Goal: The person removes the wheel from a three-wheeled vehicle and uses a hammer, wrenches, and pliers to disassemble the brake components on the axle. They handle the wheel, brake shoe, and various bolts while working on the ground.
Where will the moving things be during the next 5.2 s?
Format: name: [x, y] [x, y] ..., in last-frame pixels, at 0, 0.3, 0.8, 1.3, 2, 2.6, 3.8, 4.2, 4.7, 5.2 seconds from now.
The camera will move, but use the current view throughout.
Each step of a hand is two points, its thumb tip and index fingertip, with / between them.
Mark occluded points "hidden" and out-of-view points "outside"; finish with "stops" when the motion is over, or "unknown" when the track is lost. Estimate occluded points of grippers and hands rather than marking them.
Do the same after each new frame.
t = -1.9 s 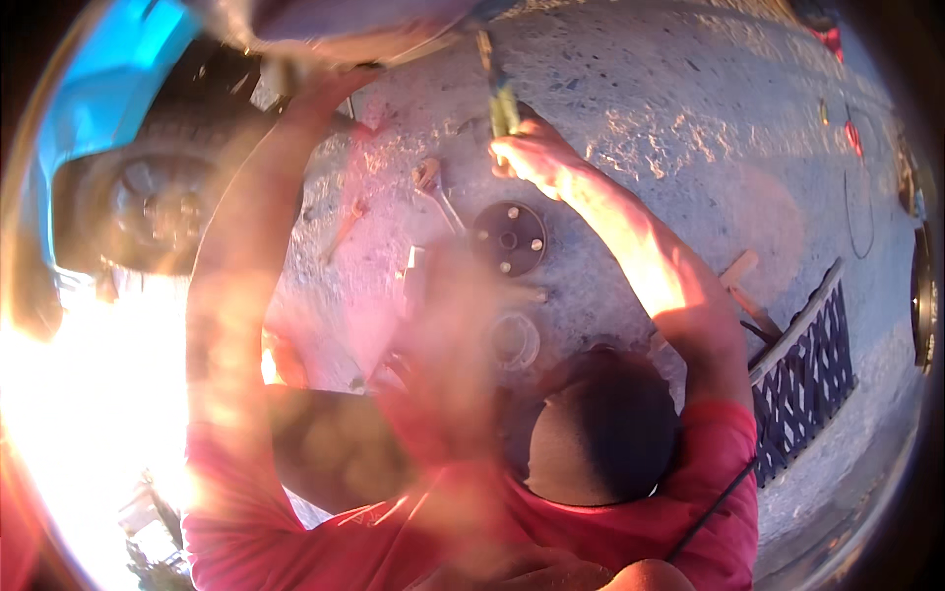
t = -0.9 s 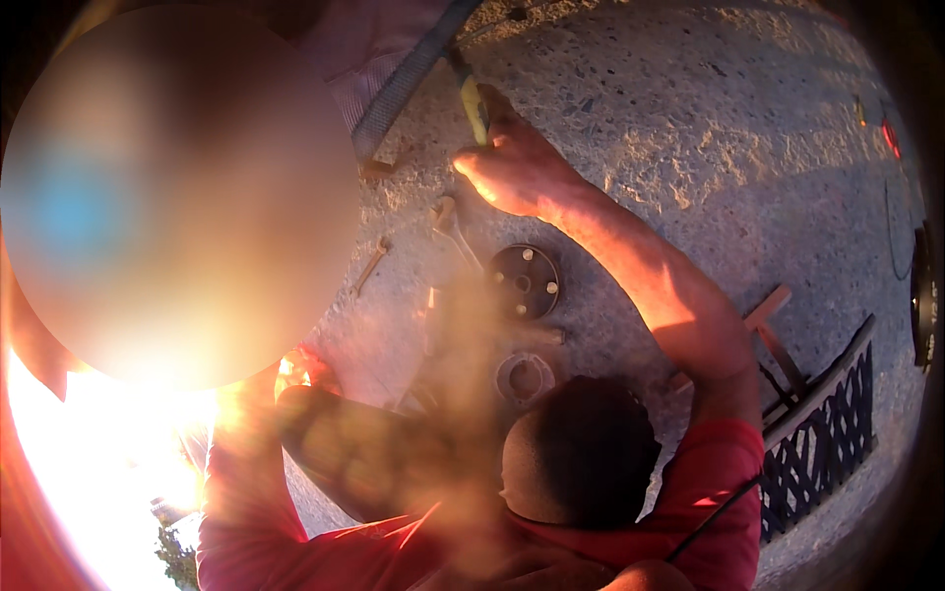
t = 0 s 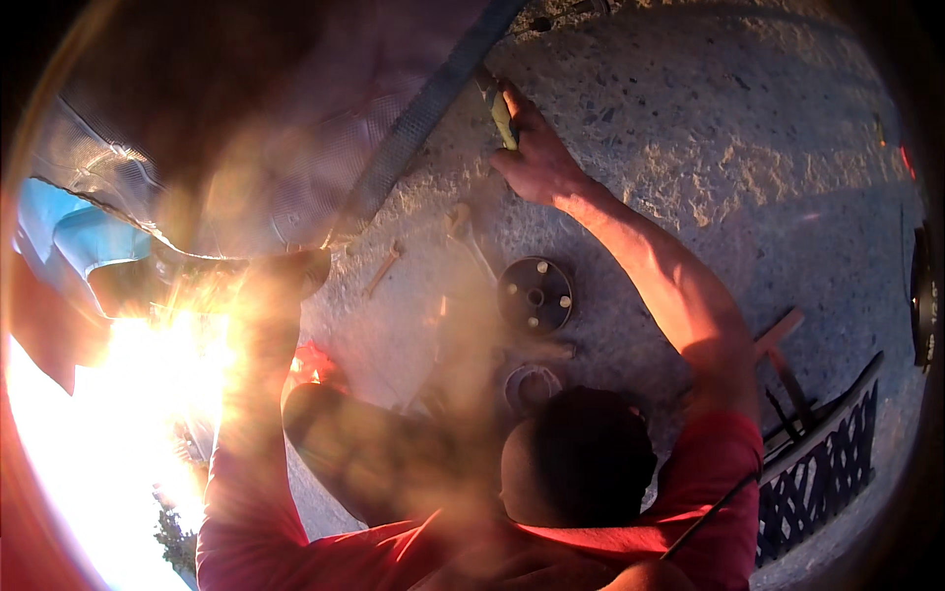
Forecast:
yellow and green handled pliers: [498, 106] [485, 113] [496, 104] [570, 151] stops
left hand: [372, 86]/[371, 111] [375, 103]/[372, 105] [367, 113]/[358, 116] [379, 92]/[366, 108] [379, 98]/[373, 116] [374, 106]/[372, 99] [383, 93]/[374, 109] [379, 97]/[371, 109] [372, 108]/[360, 112] [361, 114]/[354, 122]
right hand: [494, 153]/[488, 82] [494, 165]/[488, 99] [519, 127]/[511, 87] [450, 19]/[446, 31] [454, 20]/[459, 29] [458, 20]/[465, 30] [479, 61]/[478, 41] [475, 55]/[467, 45] [459, 52]/[452, 42] [487, 44]/[477, 37]

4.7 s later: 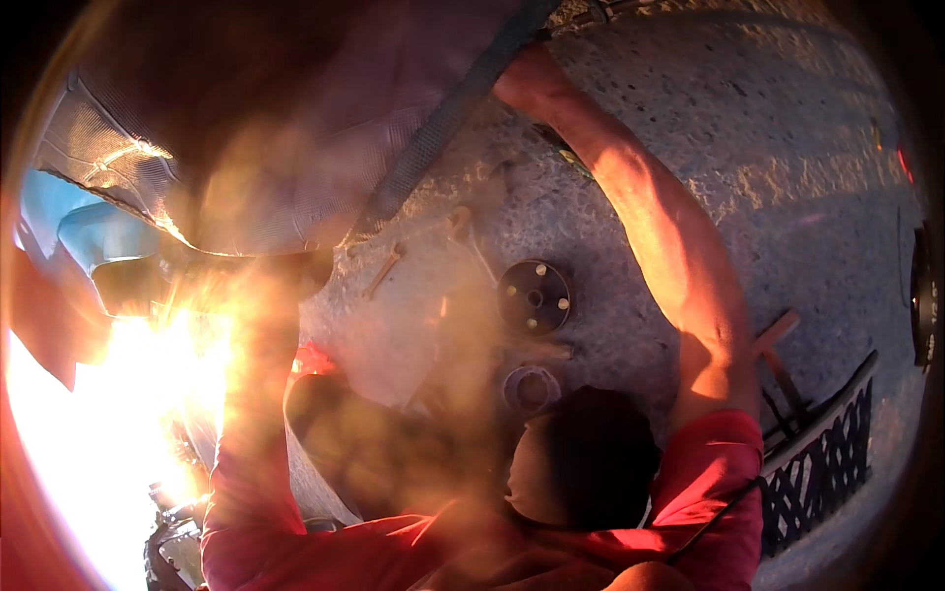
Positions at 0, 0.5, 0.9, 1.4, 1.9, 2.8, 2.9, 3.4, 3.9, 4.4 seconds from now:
black wheel with tire: [179, 283] [179, 283] [179, 283] [179, 283] [179, 283] [179, 283] [179, 283] [204, 283] [240, 229] [209, 293]
left hand: [381, 104]/[369, 107] [371, 110]/[362, 117] [373, 98]/[363, 109] [356, 107]/[350, 123] [369, 102]/[362, 119] [367, 138]/[361, 113] [348, 170]/[338, 145] [377, 362]/[381, 350] [386, 387]/[393, 372] [399, 380]/[405, 365]
right hand: [469, 52]/[461, 42] [496, 45]/[486, 37] [497, 38]/[489, 29] [473, 51]/[468, 40] [489, 50]/[485, 40] [484, 111]/[482, 109] [463, 149]/[462, 145] [272, 236]/[286, 164] [349, 292]/[366, 268] [249, 204]/[270, 126]

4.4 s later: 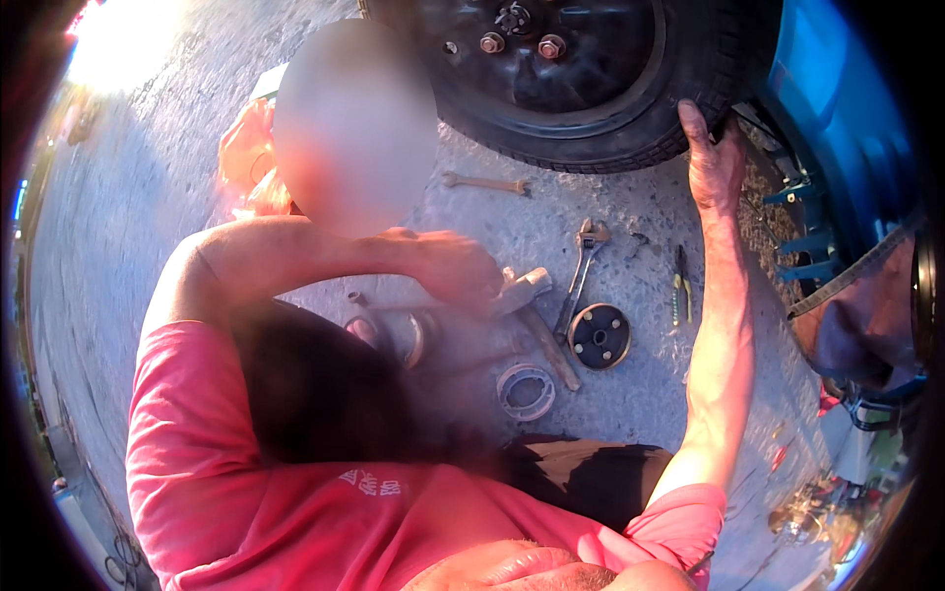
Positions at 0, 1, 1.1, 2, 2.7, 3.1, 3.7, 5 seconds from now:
yellow and green handled pliers: [681, 284] [681, 284] [681, 284] [679, 279] [730, 272] [747, 274] [765, 286] [734, 249]
black wheel with tire: [529, 30] [579, 27] stops
left hand: [483, 307]/[482, 294] [537, 294]/[540, 282] [550, 296]/[553, 283] [755, 214]/[738, 199] [755, 223]/[732, 207] [763, 235]/[742, 216] [761, 227]/[736, 209] [748, 197]/[726, 172]
right hand: [681, 108]/[710, 95] [642, 340]/[640, 351] [626, 348]/[628, 355] [649, 296]/[678, 281] [703, 282]/[704, 261] [718, 295]/[739, 264] [741, 312]/[752, 271] [706, 268]/[733, 234]

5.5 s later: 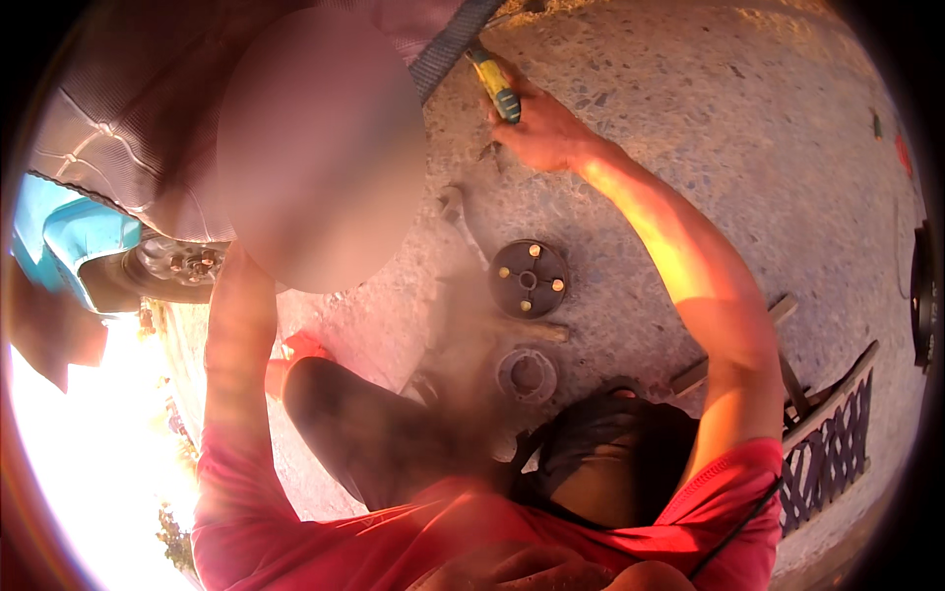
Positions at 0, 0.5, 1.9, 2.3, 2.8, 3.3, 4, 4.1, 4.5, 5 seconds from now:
yellow and green handled pliers: [493, 78] [477, 85] [498, 77] [497, 69] [493, 82] [507, 77] [555, 126] stops
left hand: [362, 81]/[357, 90] [352, 86]/[352, 103] [368, 70]/[365, 95] [355, 82]/[352, 112] [355, 83]/[356, 103] [371, 81]/[357, 99] [343, 103]/[349, 92] [345, 104]/[350, 91] [356, 98]/[357, 87] [357, 100]/[353, 97]
right hand: [496, 126]/[485, 85] [483, 145]/[471, 87] [497, 112]/[488, 73] [493, 120]/[489, 58] [512, 136]/[510, 90] [506, 114]/[504, 66] [433, 13]/[444, 25] [434, 21]/[445, 22] [445, 18]/[437, 13] [462, 6]/outside

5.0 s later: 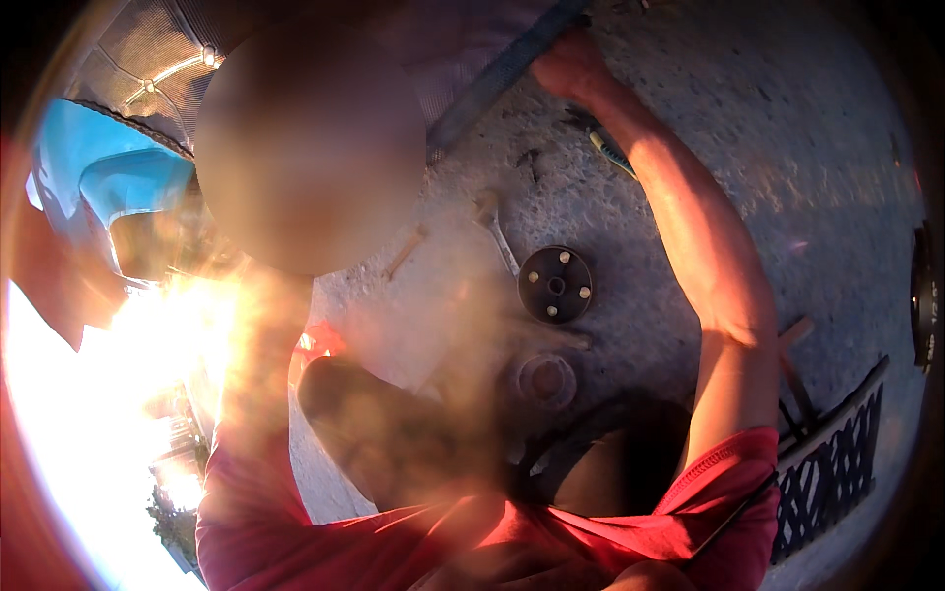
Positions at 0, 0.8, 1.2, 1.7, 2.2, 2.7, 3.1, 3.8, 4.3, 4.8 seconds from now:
black wheel with tire: hidden [218, 270] [236, 248] [238, 248] [228, 257] [241, 243] [239, 245] [229, 235] stops
left hand: [410, 94]/[405, 92] [403, 340]/[408, 326] [392, 344]/[398, 335] [394, 354]/[399, 344] [399, 346]/[402, 335] [402, 339]/[405, 329] [398, 338]/[403, 327] [404, 331]/[409, 321] [402, 333]/[406, 327] [412, 333]/[415, 326]
right hand: [512, 16]/[496, 5] [279, 222]/[277, 145] [296, 196]/[333, 111] [351, 257]/[388, 234] [243, 172]/[270, 84] [329, 231]/[339, 183] [318, 224]/[344, 154] [456, 309]/[451, 279] [662, 225]/[671, 213] [618, 377]/[623, 358]

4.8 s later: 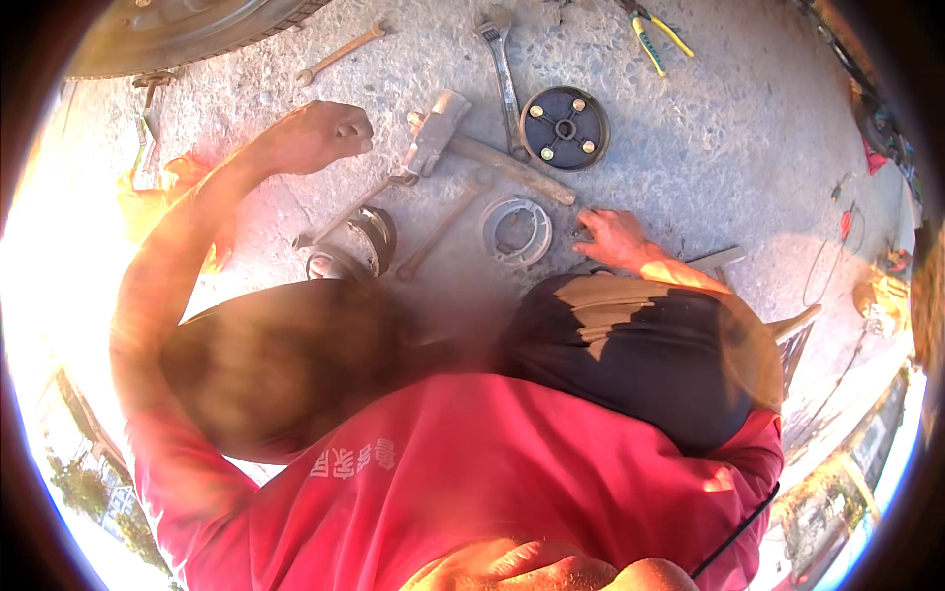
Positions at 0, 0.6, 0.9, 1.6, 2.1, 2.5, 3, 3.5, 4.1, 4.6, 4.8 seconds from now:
left hand: [365, 143]/[361, 137] [378, 112]/[379, 101] outside outside outside outside outside outside outside outside outside
right hand: [580, 244]/[586, 226] [620, 120]/[621, 114] [710, 32]/[696, 23] outside outside outside outside unknown

